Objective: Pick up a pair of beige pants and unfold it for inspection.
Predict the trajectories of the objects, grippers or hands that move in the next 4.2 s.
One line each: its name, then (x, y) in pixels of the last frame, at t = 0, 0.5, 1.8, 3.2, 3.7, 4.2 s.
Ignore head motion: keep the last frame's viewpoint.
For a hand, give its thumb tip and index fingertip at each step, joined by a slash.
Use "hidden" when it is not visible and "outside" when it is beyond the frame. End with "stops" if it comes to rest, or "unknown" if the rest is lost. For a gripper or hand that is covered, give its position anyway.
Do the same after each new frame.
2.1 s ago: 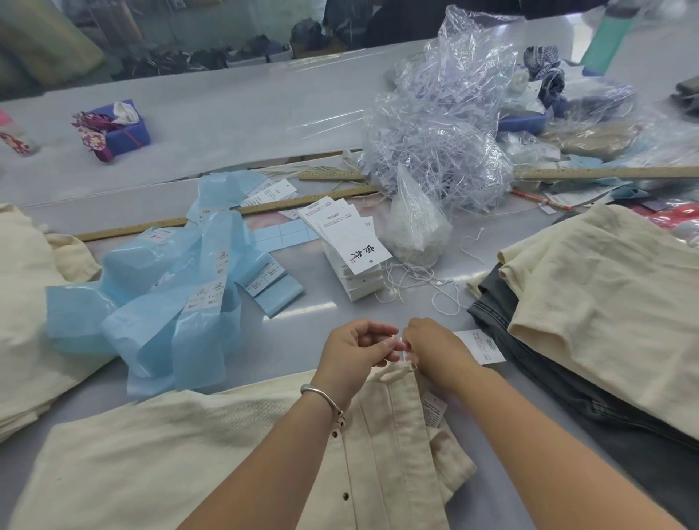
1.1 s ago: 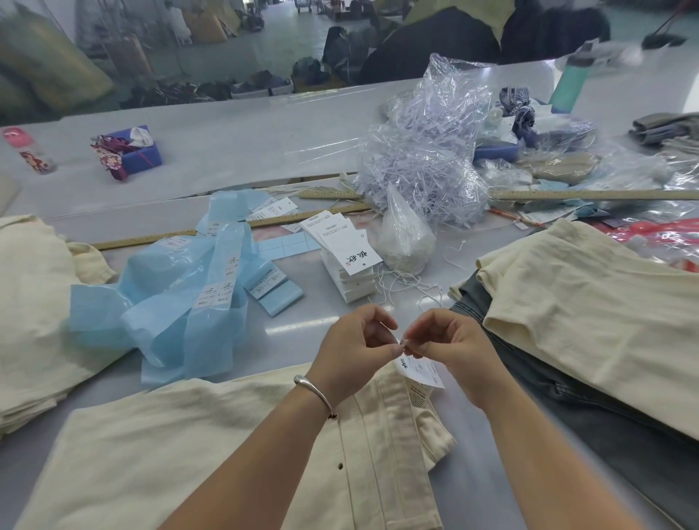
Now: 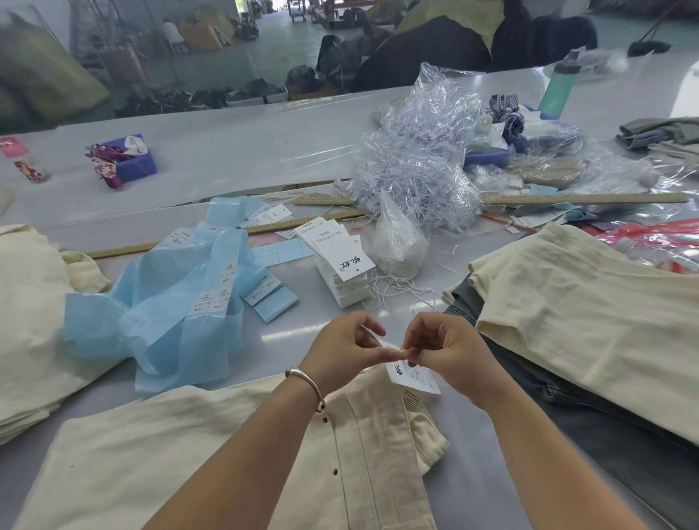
beige pants: (246, 461) (246, 461) (408, 418) hidden hidden outside
white hang tag with string: (413, 375) (402, 362) hidden hidden hidden hidden
left hand: (406, 355)/(384, 336) (356, 364)/(345, 366) (199, 358)/(199, 373) unknown
right hand: (408, 355)/(409, 350) (410, 333)/(404, 330) (568, 453)/(592, 440) unknown

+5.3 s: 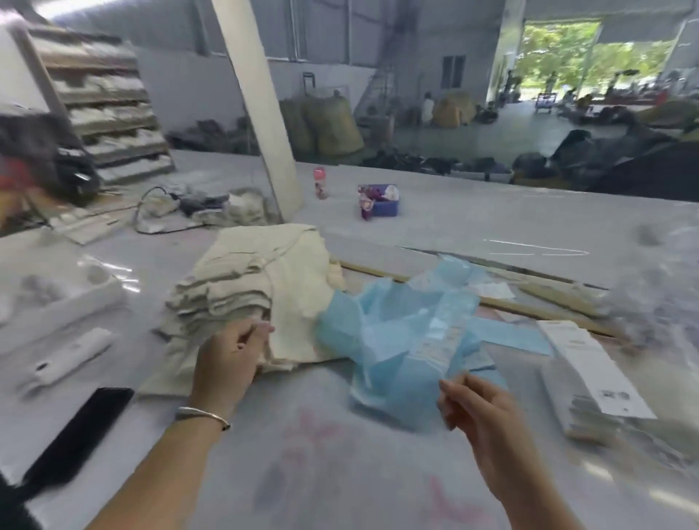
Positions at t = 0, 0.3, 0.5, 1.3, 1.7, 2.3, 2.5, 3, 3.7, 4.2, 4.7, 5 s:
beige pants: (268, 273) (268, 273) (258, 271) (256, 304) (254, 308) (253, 345) (237, 359) (229, 512) (183, 484) outside outside outside
left hand: (270, 324)/(274, 335) (224, 276)/(214, 251) (241, 260)/(240, 247) (160, 241)/(162, 253) (137, 256)/(161, 264) (110, 265)/(159, 282) (147, 354)/(168, 357) outside outside unknown
right hand: (436, 389)/(450, 410) (261, 303)/(270, 312) (247, 287)/(255, 297) (234, 254)/(236, 248) (265, 238)/(252, 246) (288, 251)/(247, 274) (228, 327)/(238, 311) outside outside/(310, 510) outside outside/(587, 484) unknown

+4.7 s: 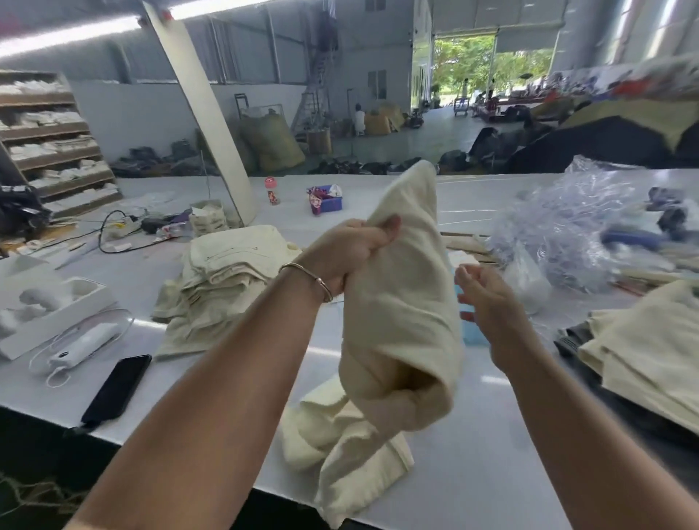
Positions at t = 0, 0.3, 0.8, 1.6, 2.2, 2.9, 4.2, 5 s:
beige pants: (393, 333) (552, 280) (455, 462) (402, 437) (381, 424) (373, 430) (425, 424) (425, 424)
long blue backing strip: (470, 322) (470, 322) (470, 322) (470, 322) (470, 322) (470, 322) (470, 322) (401, 256)
left hand: (400, 222)/(404, 248) (500, 142)/(520, 163) (335, 372)/(332, 391) (356, 389)/(353, 398) (472, 386)/(471, 393) (477, 422)/(490, 412) (370, 319)/(374, 320) (339, 286)/(327, 270)
right hand: (456, 268)/(450, 269) (646, 228)/(613, 214) (461, 448)/(464, 435) (488, 429)/(549, 444) (463, 391)/(465, 389) (477, 417)/(503, 415) (430, 323)/(439, 325) (442, 292)/(454, 275)

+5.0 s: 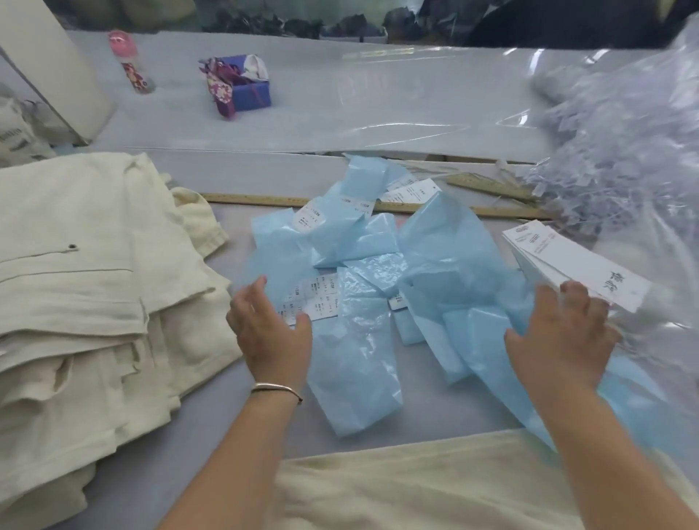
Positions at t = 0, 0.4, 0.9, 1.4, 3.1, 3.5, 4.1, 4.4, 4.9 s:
long blue backing strip: (491, 311) (482, 342) (449, 340) (392, 423) (280, 356) (372, 389) (171, 251) (145, 210) (224, 192)
left hand: (297, 315)/(265, 282) (448, 318)/(449, 337) (396, 324)/(401, 323) (301, 329)/(311, 327) (102, 332)/(112, 304) (415, 458)/(379, 343) (63, 223)/(53, 194) (160, 272)/(77, 232) (221, 237)/(216, 183)
right hand: (519, 329)/(545, 292) (482, 338)/(478, 340) (513, 363)/(544, 349) (484, 415)/(489, 471) (432, 450)/(483, 370) (374, 440)/(353, 381) (417, 401)/(414, 377) (314, 393)/(358, 330) (353, 378)/(347, 359)

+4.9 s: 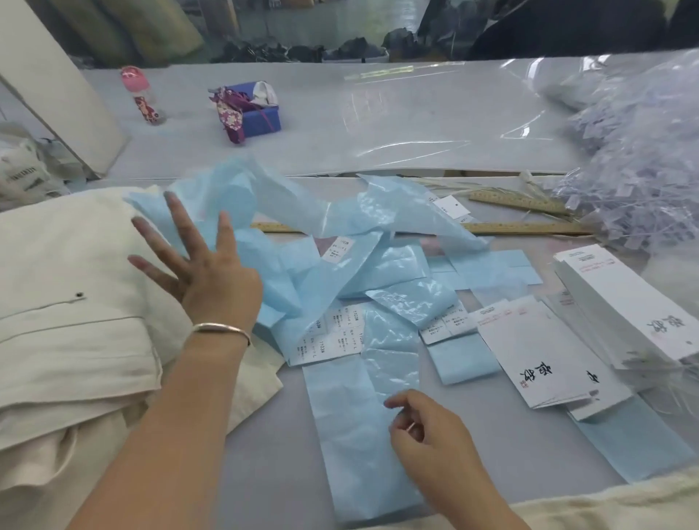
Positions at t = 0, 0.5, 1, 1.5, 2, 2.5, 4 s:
long blue backing strip: (235, 224) (231, 238) (234, 235) (230, 245) stops
blue strip with white stickers: (331, 333) (328, 334) (321, 346) (333, 356) (348, 331) stops
left hand: (233, 275)/(227, 217) (294, 309)/(307, 277) (238, 269)/(239, 250) (267, 343)/(271, 387) (395, 450)/(414, 407) (338, 431)/(279, 357) (349, 439)/(341, 385)
right hand: (388, 430)/(379, 407) (389, 469)/(368, 426) (427, 514)/(427, 525) (426, 525)/outside (401, 391)/(389, 390) (440, 446)/(420, 412) (466, 412)/(460, 382)

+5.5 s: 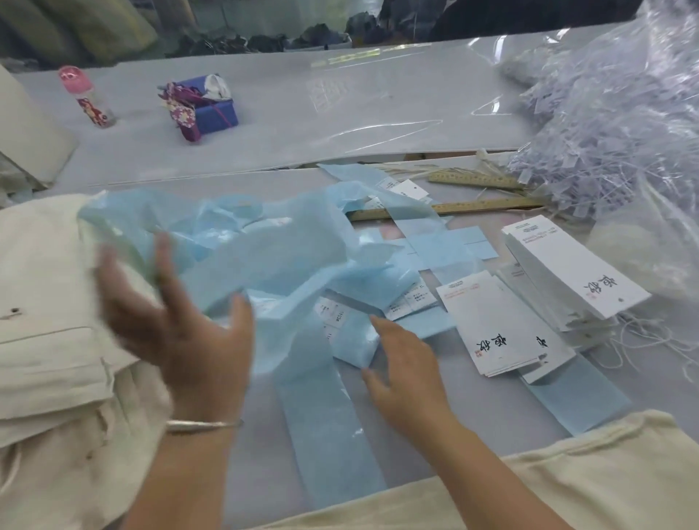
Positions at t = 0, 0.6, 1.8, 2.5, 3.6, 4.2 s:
blue strip with white stickers: (333, 322) (319, 321) (379, 408) (371, 368) (377, 387) (357, 379)
left hand: (221, 295)/(170, 243) (273, 344)/(261, 335) (333, 329)/(262, 304) (366, 400)/(376, 354) (371, 394)/(359, 404) (348, 383)/(332, 355)
right hand: (362, 364)/(369, 317) (351, 352)/(361, 320) (526, 435)/(516, 406) (359, 353)/(358, 314) (406, 301)/(424, 286) (332, 413)/(336, 383)

